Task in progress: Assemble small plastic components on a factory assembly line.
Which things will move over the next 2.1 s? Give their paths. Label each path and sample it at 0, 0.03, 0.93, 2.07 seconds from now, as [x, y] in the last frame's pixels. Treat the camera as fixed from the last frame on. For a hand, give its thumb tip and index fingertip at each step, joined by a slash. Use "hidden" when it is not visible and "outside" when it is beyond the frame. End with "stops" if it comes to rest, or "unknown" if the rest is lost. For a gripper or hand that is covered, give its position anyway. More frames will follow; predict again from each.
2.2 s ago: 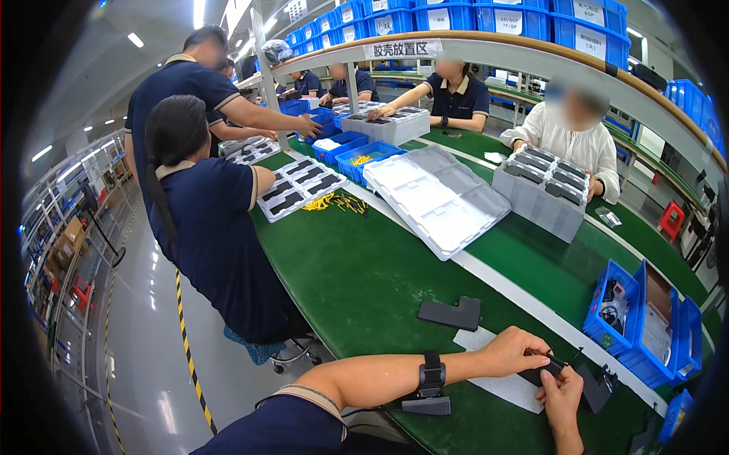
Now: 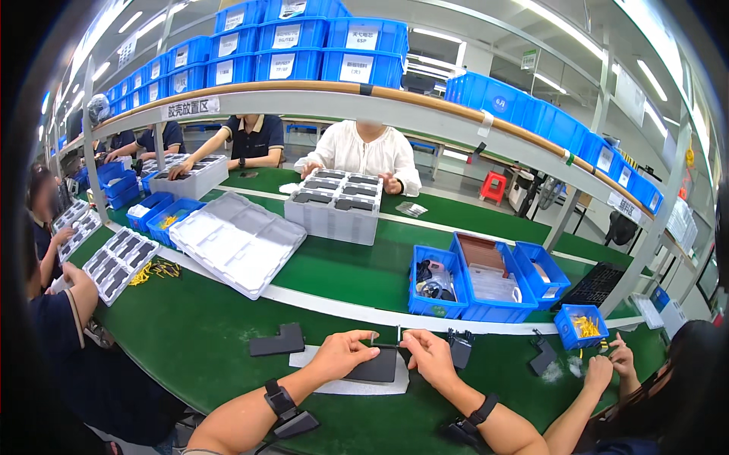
left hand: [378, 348]/[375, 335] [377, 350]/[373, 336] [385, 356]/[381, 324] [370, 362]/[369, 333]
right hand: [406, 337]/[403, 336] [405, 337]/[403, 336] [512, 285]/[507, 277] [437, 302]/[433, 299]

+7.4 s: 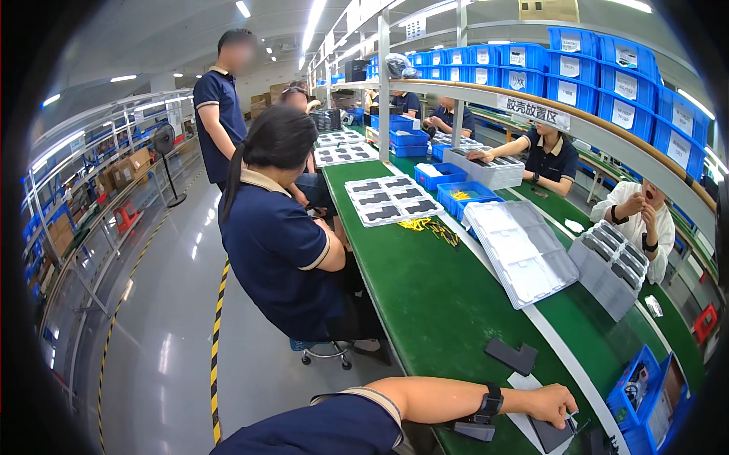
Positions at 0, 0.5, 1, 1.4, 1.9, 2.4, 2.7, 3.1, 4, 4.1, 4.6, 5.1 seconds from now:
left hand: [556, 425]/[571, 409] [556, 426]/[571, 409] [560, 436]/[575, 420] [549, 420]/[561, 404] [547, 419]/[558, 402] [551, 424]/[551, 414] [544, 305]/[545, 287] [400, 218]/[379, 197] [377, 232]/[369, 225] [402, 247]/[399, 237] [455, 316]/[455, 307] [431, 300]/[435, 291]

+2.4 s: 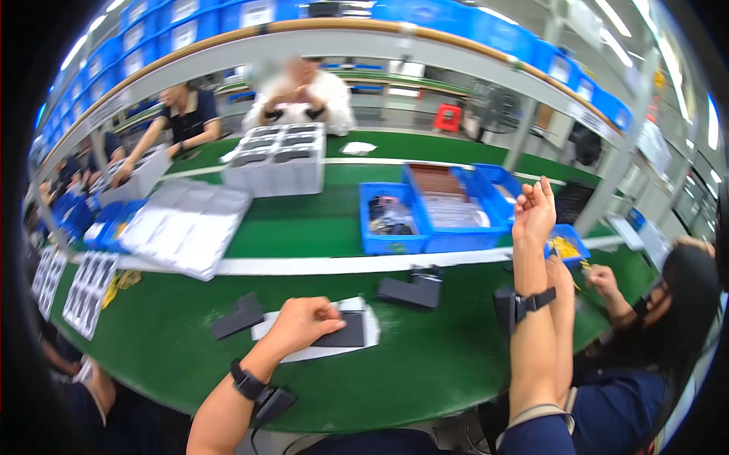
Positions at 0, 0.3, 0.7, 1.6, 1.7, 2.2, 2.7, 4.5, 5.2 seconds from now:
left hand: [343, 325]/[333, 319] [218, 261]/[210, 244] [100, 301]/[79, 300] [100, 331]/[94, 331] [117, 325]/[110, 319] [187, 336]/[181, 327] [164, 342]/[161, 332] [103, 315]/[85, 313] [94, 300]/[78, 299]
right hand: [538, 182]/[541, 175] [434, 223]/[429, 209] [419, 234]/[413, 226] [412, 242]/[405, 239] [408, 245]/[401, 242] [402, 246]/[395, 245] [532, 183]/[545, 187] [448, 239]/[449, 222] [412, 274]/[408, 253]

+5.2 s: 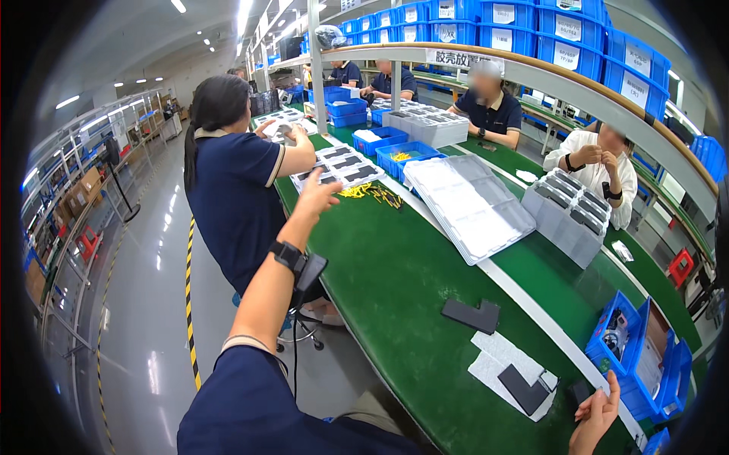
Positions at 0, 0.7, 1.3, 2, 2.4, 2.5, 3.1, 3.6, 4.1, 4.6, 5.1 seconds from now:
thin pale-tipped applicator stick: hidden hidden hidden hidden hidden hidden [639, 441] [563, 388] [562, 383] stops
left hand: [346, 185]/[323, 170] [552, 354]/[563, 338] [532, 354]/[539, 345] [519, 355]/[526, 347] [520, 358]/[527, 352] [520, 358]/[527, 351] [519, 363]/[529, 354] [535, 369]/[541, 359] [530, 372]/[539, 363] [522, 363]/[529, 355] [521, 366]/[528, 358]
right hand: [600, 389]/[609, 372] [587, 390]/[588, 380] [575, 391]/[570, 385] [632, 389]/[632, 379] unknown

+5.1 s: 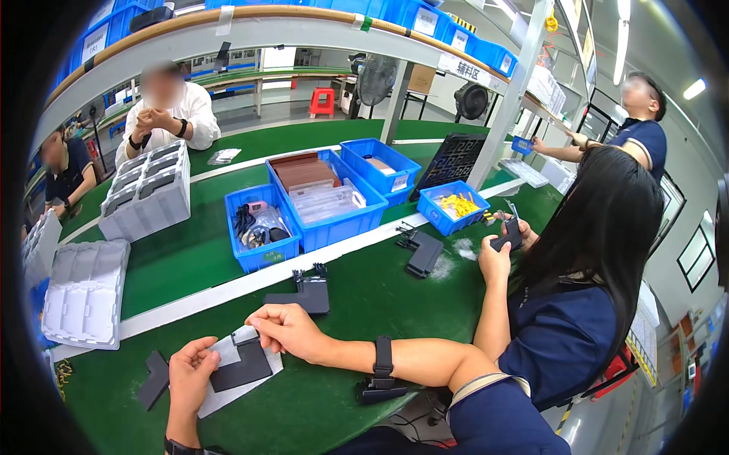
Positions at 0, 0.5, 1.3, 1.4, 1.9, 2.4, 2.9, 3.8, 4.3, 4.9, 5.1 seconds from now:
black L-shaped plastic housing: [245, 367] [245, 367] [245, 367] [245, 367] [261, 354] stops
thin pale-tipped applicator stick: [245, 326] [246, 325] [248, 322] [251, 320] [264, 320] [263, 317] [262, 321] [260, 308] stops
left hand: [216, 357]/[214, 343] [70, 340]/[59, 341] [82, 384]/[72, 364] [99, 384]/[89, 363] [254, 377]/[232, 354] [256, 376]/[237, 351] [258, 376]/[241, 355] [259, 369]/[246, 352] stops
right hand: [252, 320]/[246, 326] [269, 307]/[265, 312] [256, 316]/[252, 319] [259, 314]/[255, 318] [266, 311]/[265, 318] stops

